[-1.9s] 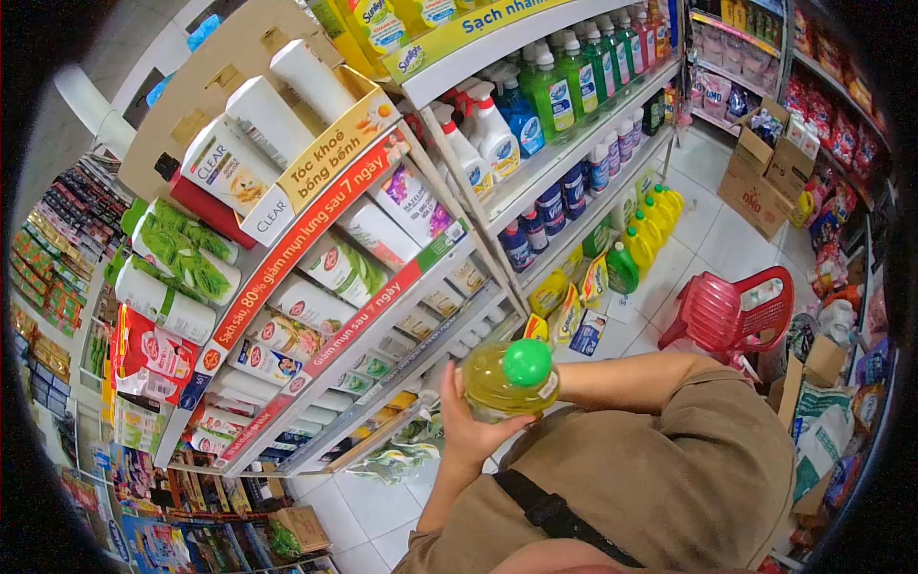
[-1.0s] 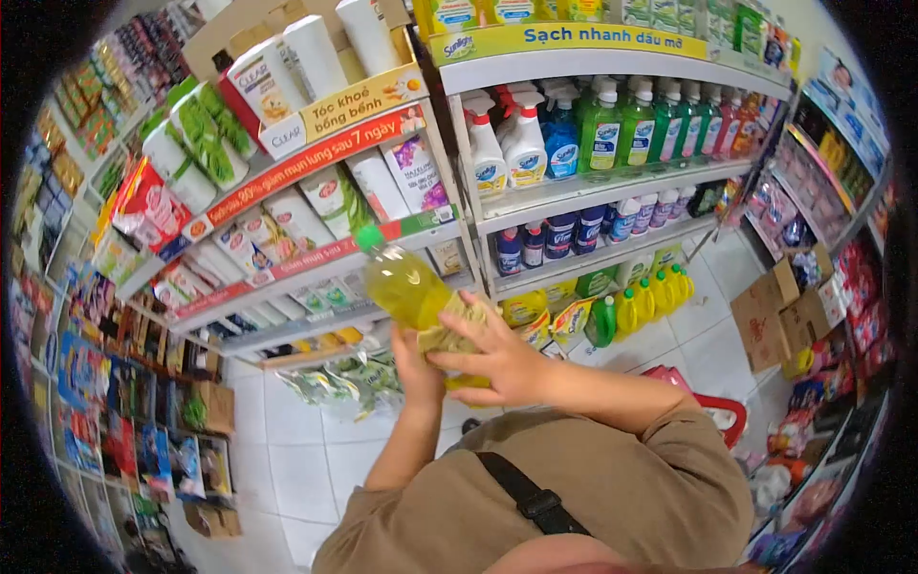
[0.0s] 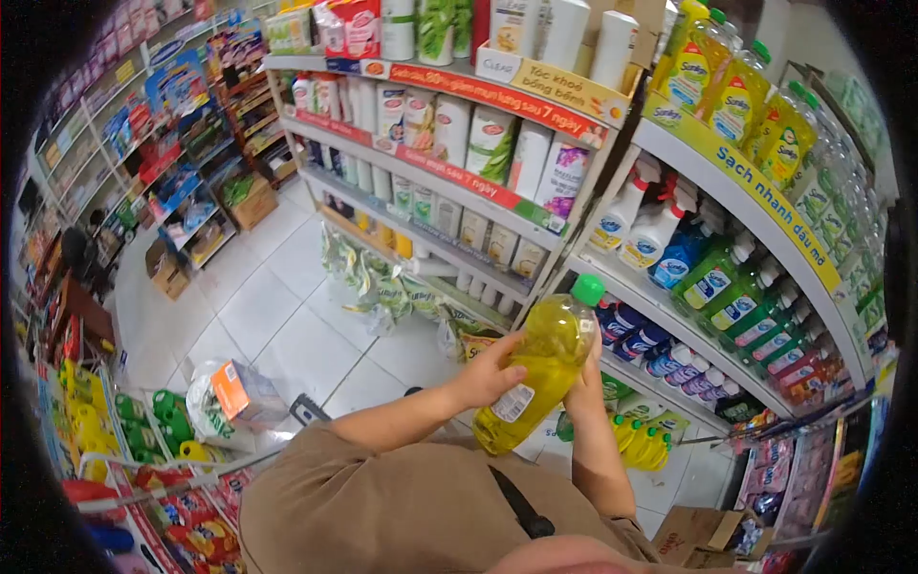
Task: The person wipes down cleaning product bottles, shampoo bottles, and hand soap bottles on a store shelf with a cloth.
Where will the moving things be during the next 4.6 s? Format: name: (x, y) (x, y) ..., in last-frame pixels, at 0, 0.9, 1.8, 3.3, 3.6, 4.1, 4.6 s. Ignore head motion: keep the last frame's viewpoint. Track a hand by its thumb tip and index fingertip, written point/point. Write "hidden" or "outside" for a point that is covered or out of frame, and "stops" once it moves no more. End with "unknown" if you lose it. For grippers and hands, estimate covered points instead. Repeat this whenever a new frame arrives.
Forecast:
yellow-green cleaning cloth: (559, 302) (522, 258) (473, 229) (462, 236) (479, 250) (498, 270) (566, 294)
yellow dish soap bottle with green cap: (539, 367) (545, 224) (716, 69) hidden hidden hidden hidden
left hand: (524, 374)/(530, 334) (514, 258)/(520, 263) (470, 208)/(474, 214) (457, 207)/(465, 221) (476, 219)/(483, 237) (495, 241)/(499, 253) (560, 272)/(563, 279)
right hand: (561, 350)/(567, 322) (512, 251)/(572, 193) (733, 18)/(802, 51) (686, 37)/outside (545, 111)/(540, 8) (662, 145)/(686, 74) (787, 146)/(826, 146)

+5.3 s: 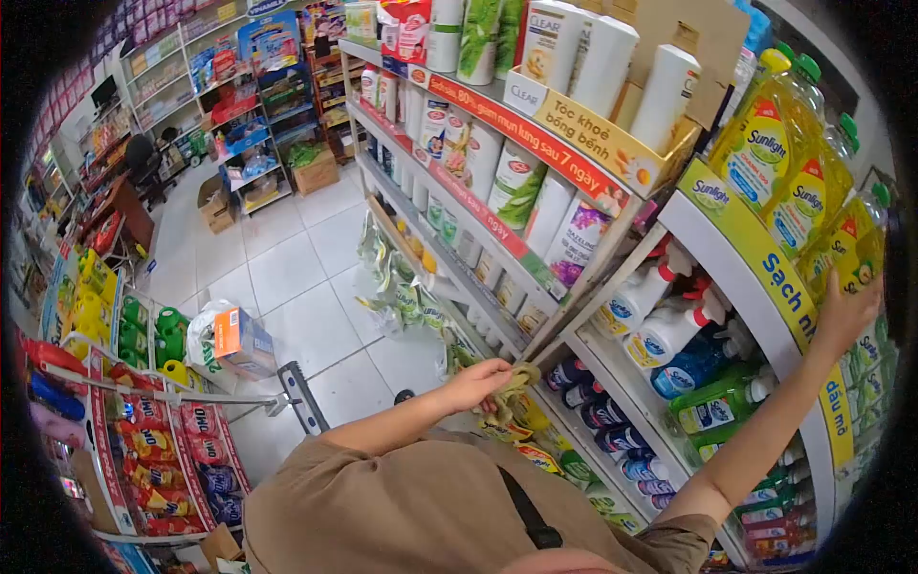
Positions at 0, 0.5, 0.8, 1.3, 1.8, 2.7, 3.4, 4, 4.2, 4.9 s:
yellow-green cleaning cloth: (511, 400) (470, 350) (476, 328) (570, 414) (537, 417) (497, 419) (569, 429) (647, 488) (663, 488) (582, 444)
yellow dish soap bottle with green cap: (851, 251) (835, 397) (738, 504) (601, 389) (545, 394) (508, 428) (538, 421) (590, 457) (598, 463) (602, 375)
left hand: (508, 375)/(513, 374) (503, 382)/(504, 372) (476, 350)/(485, 338) (570, 412)/(606, 382) (571, 440)/(607, 403) (454, 428)/(459, 402) (512, 433)/(504, 404) (539, 456)/(544, 426) (536, 456)/(548, 425) (553, 416)/(565, 396)
right hand: (846, 266)/(878, 265) (840, 381)/(865, 379) (730, 478)/(789, 440) (595, 426)/(634, 368) (542, 385)/(532, 366) (514, 419)/(511, 373) (566, 449)/(572, 412) (628, 477)/(659, 461) (637, 482)/(675, 458) (582, 409)/(578, 385)

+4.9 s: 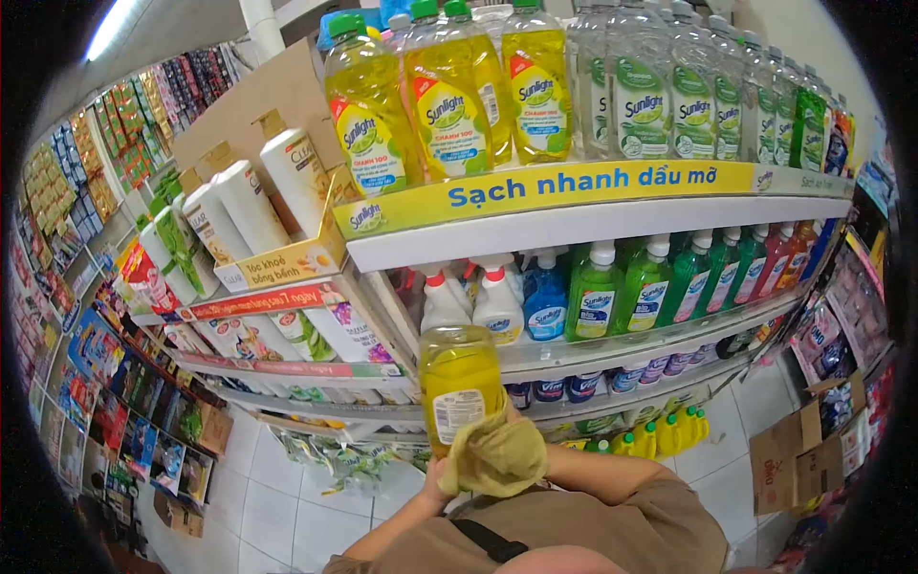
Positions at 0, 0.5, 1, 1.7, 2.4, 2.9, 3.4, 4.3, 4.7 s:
yellow-green cleaning cloth: (495, 456) (515, 422) (453, 454) (423, 422) (372, 389) (397, 480) (383, 467) (365, 489) (336, 484)
yellow dish soap bottle with green cap: (463, 396) (347, 407) (407, 393) (372, 479) (316, 463) (362, 454) (414, 485) (448, 395) (332, 167)
left hand: (461, 457)/(463, 432) (357, 459)/(402, 430) (403, 462)/(422, 413) (311, 462)/(360, 445) (328, 514)/(316, 470) (355, 504)/(377, 463) (384, 528)/(386, 477) (365, 481)/(366, 468) (333, 474)/(333, 464)
right hand: (457, 441)/(445, 425) (525, 423)/(517, 412) (451, 481)/(432, 457) (423, 443)/(417, 421) (375, 404)/(365, 389) (369, 475)/(358, 458) (450, 468)/(434, 418) (527, 392)/(591, 336) (520, 41)/outside

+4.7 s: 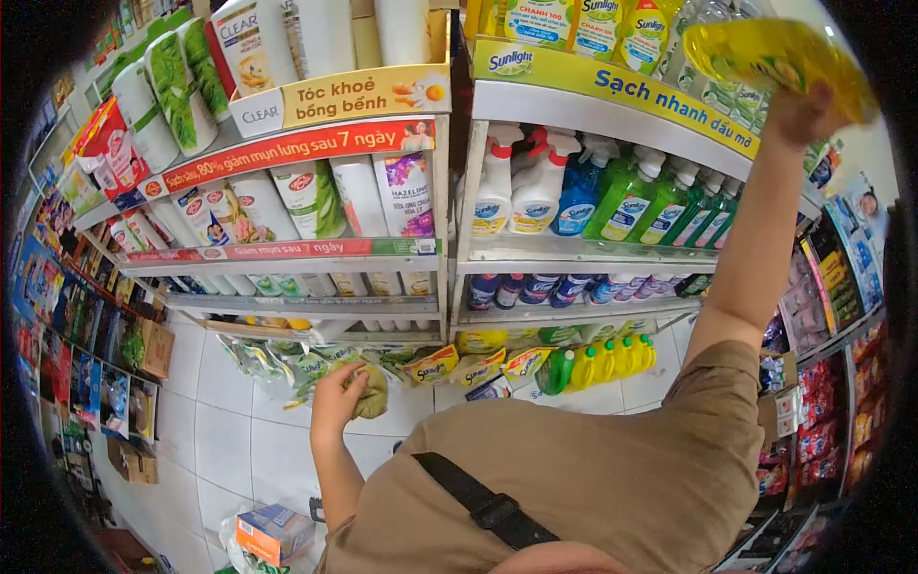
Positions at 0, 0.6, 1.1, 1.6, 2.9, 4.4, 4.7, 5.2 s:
yellow-green cleaning cloth: (367, 390) (329, 441) (334, 428) (285, 444) (344, 332) (127, 209) (150, 195) (139, 195)
yellow dish soap bottle with green cap: (777, 65) (655, 16) (644, 19) (625, 10) (625, 10) hidden hidden hidden
left hand: (364, 378)/(360, 365) (321, 432)/(316, 421) (330, 419)/(327, 407) (278, 433)/(282, 423) (356, 351)/(352, 338) (131, 208)/(128, 203) (152, 207)/(149, 193) (141, 200)/(139, 191)
right hand: (827, 90)/(835, 60) outside outside/(689, 9) (645, 67)/(666, 57) (364, 367)/(341, 335) (270, 150)/(280, 125) stops

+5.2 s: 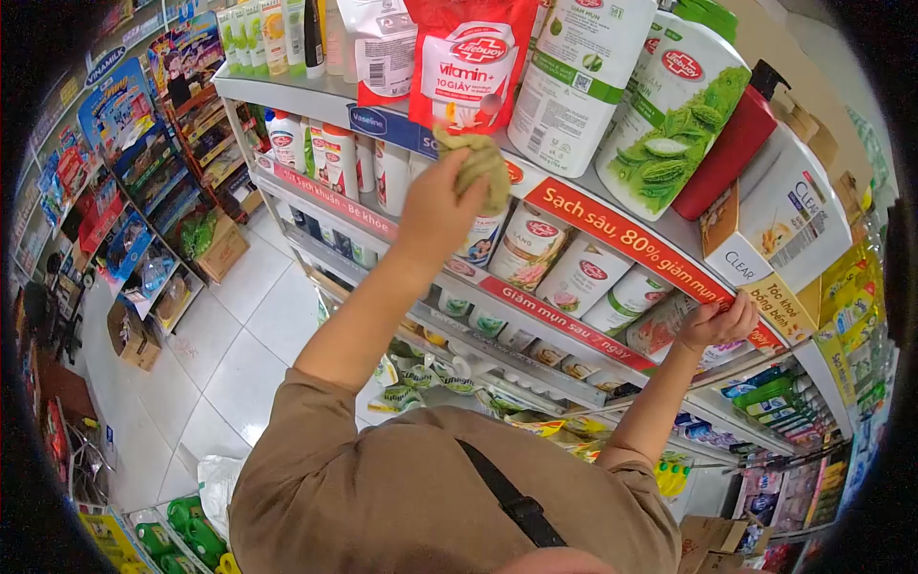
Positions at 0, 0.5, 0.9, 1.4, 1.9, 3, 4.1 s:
yellow-green cleaning cloth: (476, 164) (600, 239) (505, 183) (542, 248) (562, 274) (638, 230) (647, 232)
white and green Lifebuoy pump bottle: (578, 83) (578, 83) (578, 83) (578, 83) (578, 83) (589, 63) (505, 127)
left hand: (485, 180)/(472, 154) (587, 261)/(593, 230) (510, 198)/(499, 169) (545, 265)/(543, 230) (541, 322)/(552, 251) (614, 126)/(560, 34) (565, 262)/(460, 149)
right hand: (719, 299)/(745, 290) (720, 301)/(743, 290) (720, 303)/(745, 290) (720, 302)/(743, 292) (722, 303)/(743, 289) (642, 256)/(667, 239) (666, 261)/(689, 237)

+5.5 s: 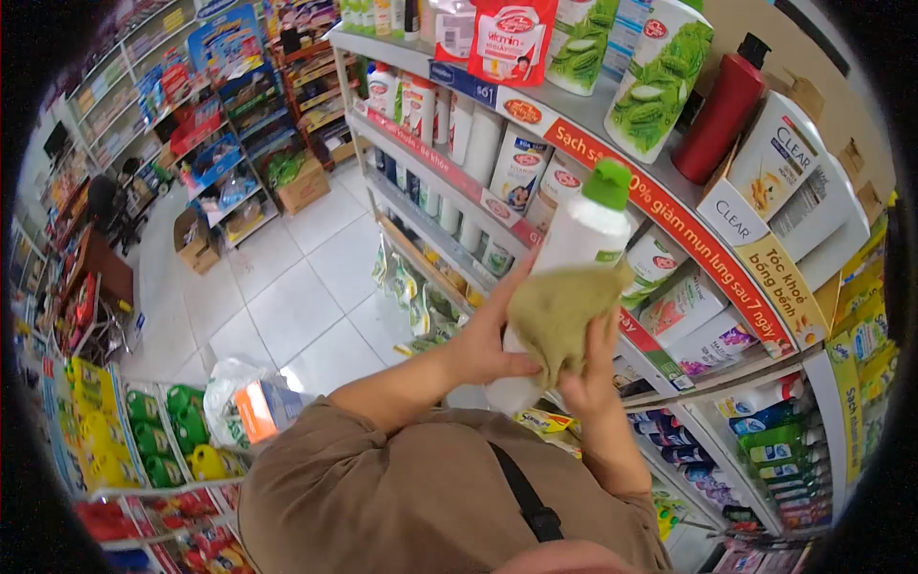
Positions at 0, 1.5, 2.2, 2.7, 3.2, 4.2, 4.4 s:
yellow-green cleaning cloth: (562, 310) (725, 451) (674, 476) (650, 468) (733, 491) hidden hidden
white and green Lifebuoy pump bottle: (562, 280) (655, 432) (638, 426) (652, 434) (661, 470) (408, 273) (365, 282)
left hand: (543, 366)/(533, 255) (630, 498)/(638, 414) (602, 490)/(631, 416) (609, 485)/(616, 423) (607, 557)/(635, 451) (402, 356)/(408, 272) (369, 333)/(385, 262)
right hand: (547, 371)/(589, 303) (652, 511)/(684, 456) (611, 523)/(649, 497) (615, 522)/(614, 518) (640, 532)/(707, 502) (445, 289)/(426, 289) (416, 272)/(397, 274)

